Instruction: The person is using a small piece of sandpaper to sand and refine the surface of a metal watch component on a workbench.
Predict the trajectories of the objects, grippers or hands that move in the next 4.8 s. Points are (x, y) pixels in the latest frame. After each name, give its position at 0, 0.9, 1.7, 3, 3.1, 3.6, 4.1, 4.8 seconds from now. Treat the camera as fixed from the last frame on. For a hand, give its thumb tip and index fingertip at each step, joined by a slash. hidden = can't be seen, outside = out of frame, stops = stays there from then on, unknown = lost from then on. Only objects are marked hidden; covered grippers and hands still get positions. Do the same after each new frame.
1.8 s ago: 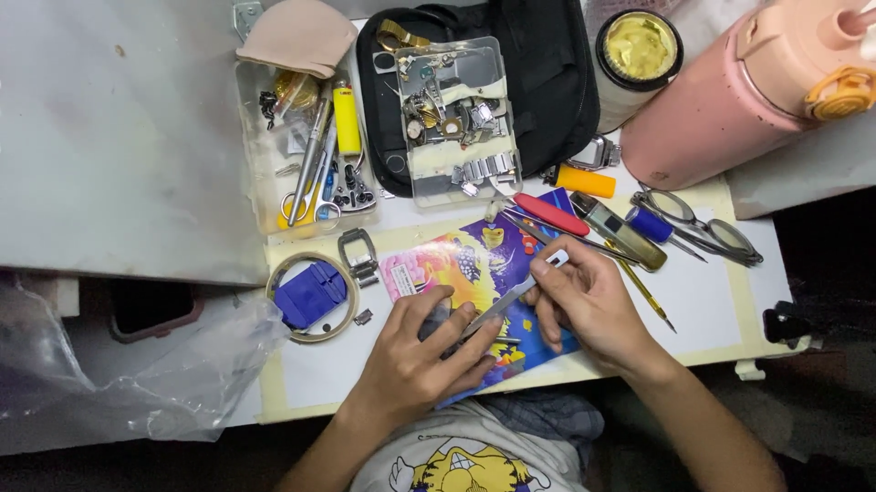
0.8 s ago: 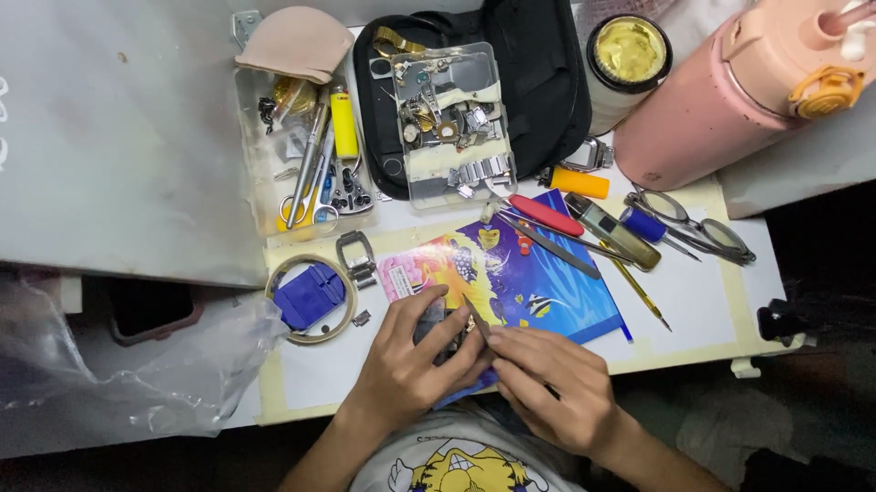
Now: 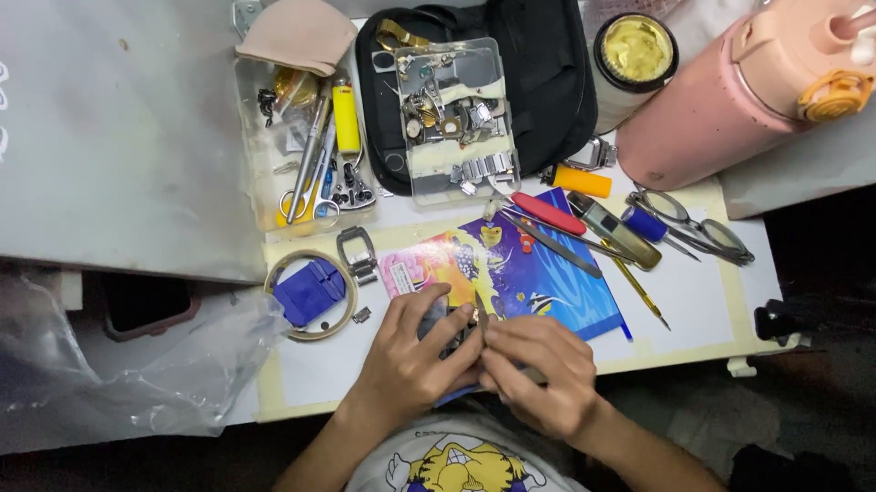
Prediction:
left hand: (496, 358)/(478, 327) (493, 358)/(478, 332) (479, 342)/(474, 334) (476, 336)/(476, 328) (483, 347)/(465, 341) (478, 340)/(473, 332) (477, 334)/(472, 327) (482, 344)/(466, 334)
right hand: (479, 376)/(483, 355) (468, 361)/(479, 355) (470, 358)/(479, 354) (460, 363)/(466, 357) (465, 353)/(468, 343) (469, 361)/(470, 357) (461, 359)/(464, 353) (462, 352)/(465, 348)

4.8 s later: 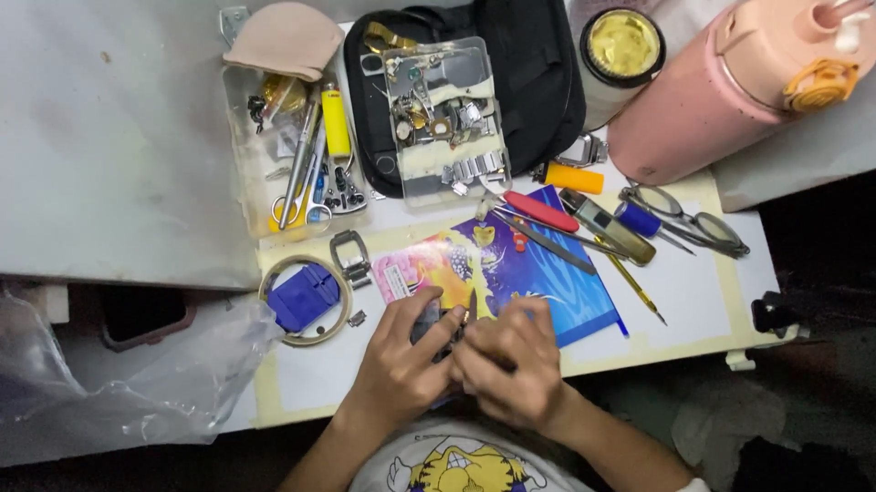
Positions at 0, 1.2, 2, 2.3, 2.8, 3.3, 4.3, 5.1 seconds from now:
left hand: (475, 345)/(459, 335) (477, 349)/(460, 337) (485, 354)/(463, 339) (478, 352)/(462, 339) (474, 337)/(480, 323) (472, 341)/(460, 332) (487, 363)/(459, 345) (469, 333)/(473, 322)
right hand: (454, 354)/(457, 349) (469, 361)/(467, 353) (464, 357)/(457, 343) (464, 363)/(466, 356) (457, 378)/(458, 368) (454, 362)/(457, 356) (476, 355)/(469, 348) (457, 371)/(455, 360)

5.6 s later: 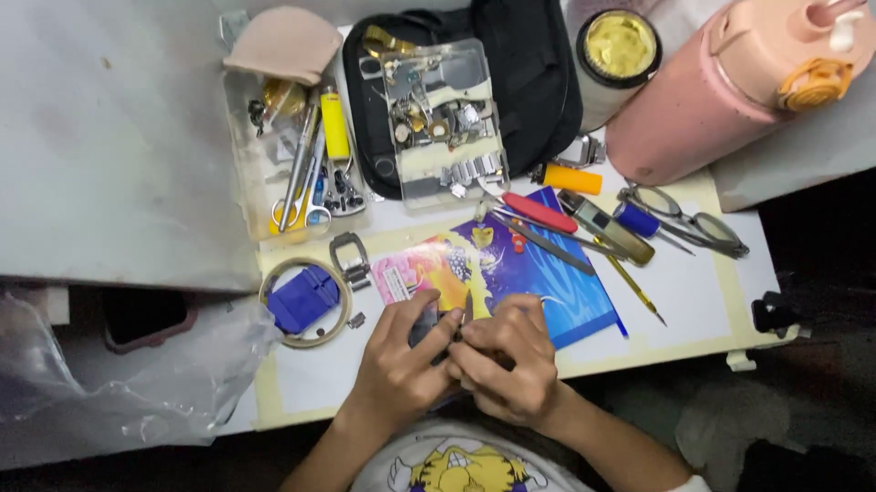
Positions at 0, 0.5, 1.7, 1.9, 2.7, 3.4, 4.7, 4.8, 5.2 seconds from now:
left hand: (478, 351)/(451, 343) (476, 352)/(460, 341) (474, 338)/(465, 316) (476, 334)/(462, 318) (465, 339)/(464, 328) (474, 343)/(469, 325) (469, 337)/(468, 327) (474, 342)/(463, 332) (487, 355)/(461, 337)
right hand: (455, 360)/(452, 347) (455, 357)/(458, 346) (477, 359)/(474, 348) (477, 373)/(475, 358) (468, 359)/(467, 346) (458, 367)/(462, 356) (467, 362)/(464, 346) (465, 350)/(463, 341) (470, 359)/(466, 340)

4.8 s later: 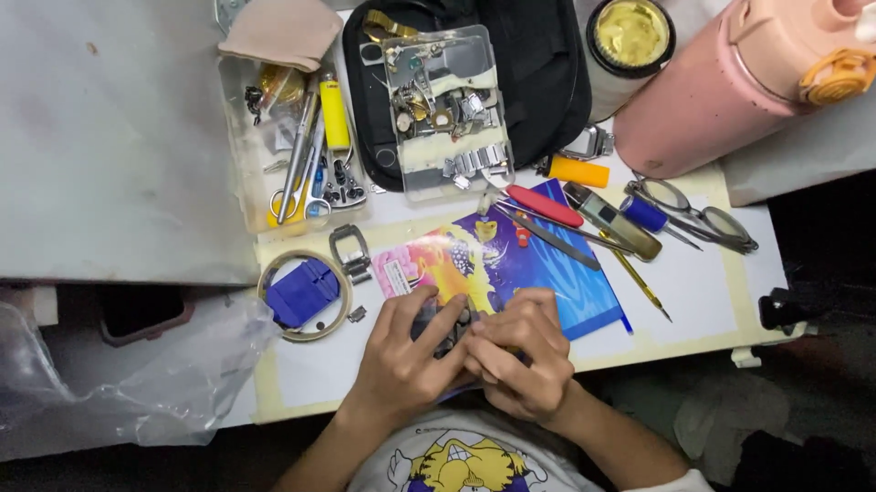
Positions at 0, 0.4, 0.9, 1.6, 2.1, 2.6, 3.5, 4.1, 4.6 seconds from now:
flat metal file: (472, 312) (473, 313) (478, 316) (484, 327) (497, 331) (495, 315) (492, 307) (446, 319) (445, 322)
left hand: (477, 340)/(466, 329) (491, 353)/(465, 334) (489, 349)/(472, 321) (482, 365)/(472, 323) (469, 351)/(469, 329) (469, 357)/(466, 325) (461, 339)/(465, 312) (457, 336)/(457, 311) (453, 341)/(455, 309)
right hand: (468, 349)/(467, 339) (474, 359)/(470, 339) (483, 354)/(478, 336) (497, 347)/(490, 331) (512, 351)/(502, 332) (509, 349)/(499, 330) (509, 342)/(498, 323) (445, 356)/(440, 339) (431, 354)/(434, 339)

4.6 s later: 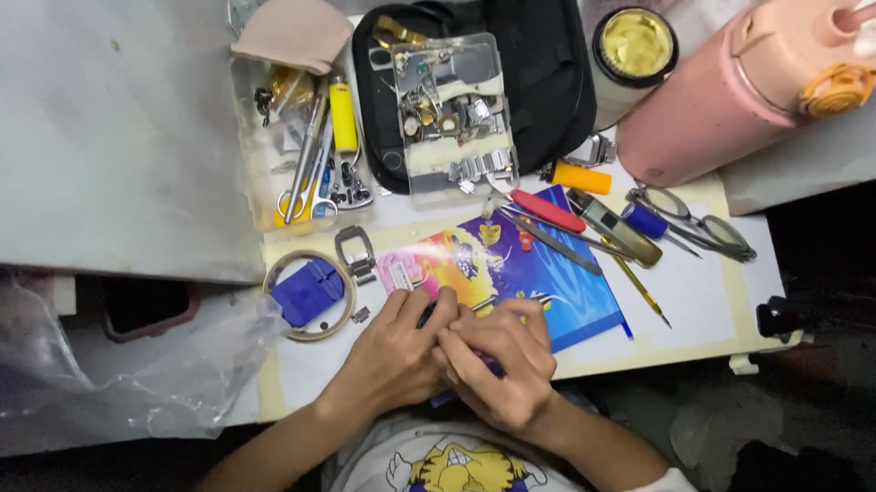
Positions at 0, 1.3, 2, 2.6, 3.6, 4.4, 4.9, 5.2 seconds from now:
flat metal file: (453, 318) (451, 310) (459, 312) (460, 314) (464, 316) (440, 294) stops
left hand: (459, 339)/(460, 308) (462, 329)/(456, 317) (475, 352)/(455, 311) (467, 339)/(447, 307) (467, 337)/(451, 308) (463, 328)/(441, 302) stops
right hand: (439, 349)/(442, 335) (453, 340)/(449, 331) (469, 357)/(463, 333) (469, 358)/(465, 337) (472, 367)/(469, 341) (456, 346)/(453, 322) (450, 335)/(451, 312) (459, 335)/(457, 314)

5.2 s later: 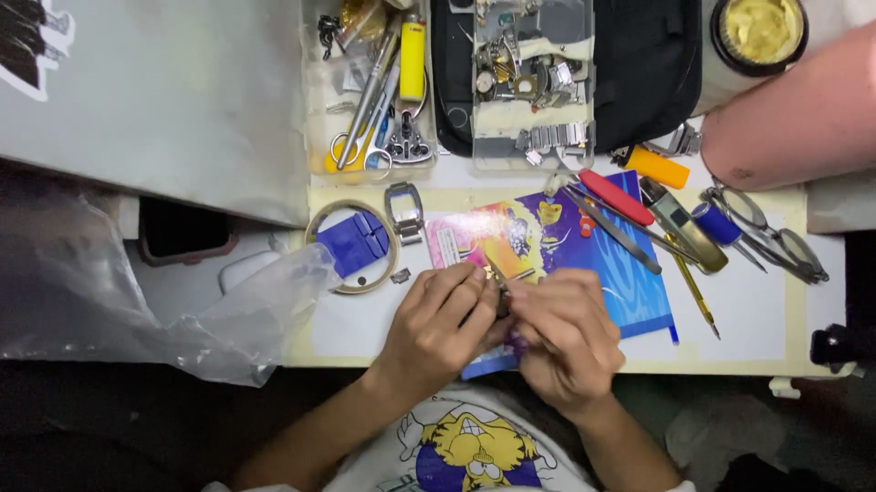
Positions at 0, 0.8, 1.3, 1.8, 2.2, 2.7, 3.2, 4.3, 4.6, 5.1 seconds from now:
flat metal file: (500, 277) (506, 290) (503, 278) (507, 289) (505, 292) (508, 275) (517, 290) (516, 276) (521, 295) (507, 288)
left hand: (515, 311)/(493, 287) (506, 313)/(496, 302) (526, 337)/(493, 302) (513, 323)/(495, 297) (508, 318)/(494, 297) (503, 310)/(496, 297) (515, 320)/(508, 297) (526, 335)/(505, 306) (529, 335)/(510, 301) (525, 336)/(502, 303)
right hand: (518, 324)/(518, 302) (515, 339)/(506, 320) (507, 326)/(504, 310) (513, 341)/(508, 323) (510, 349)/(504, 327) (491, 332)/(497, 309) (521, 343)/(515, 326) (519, 322)/(511, 311) (531, 352)/(523, 329) (510, 343)/(509, 323)

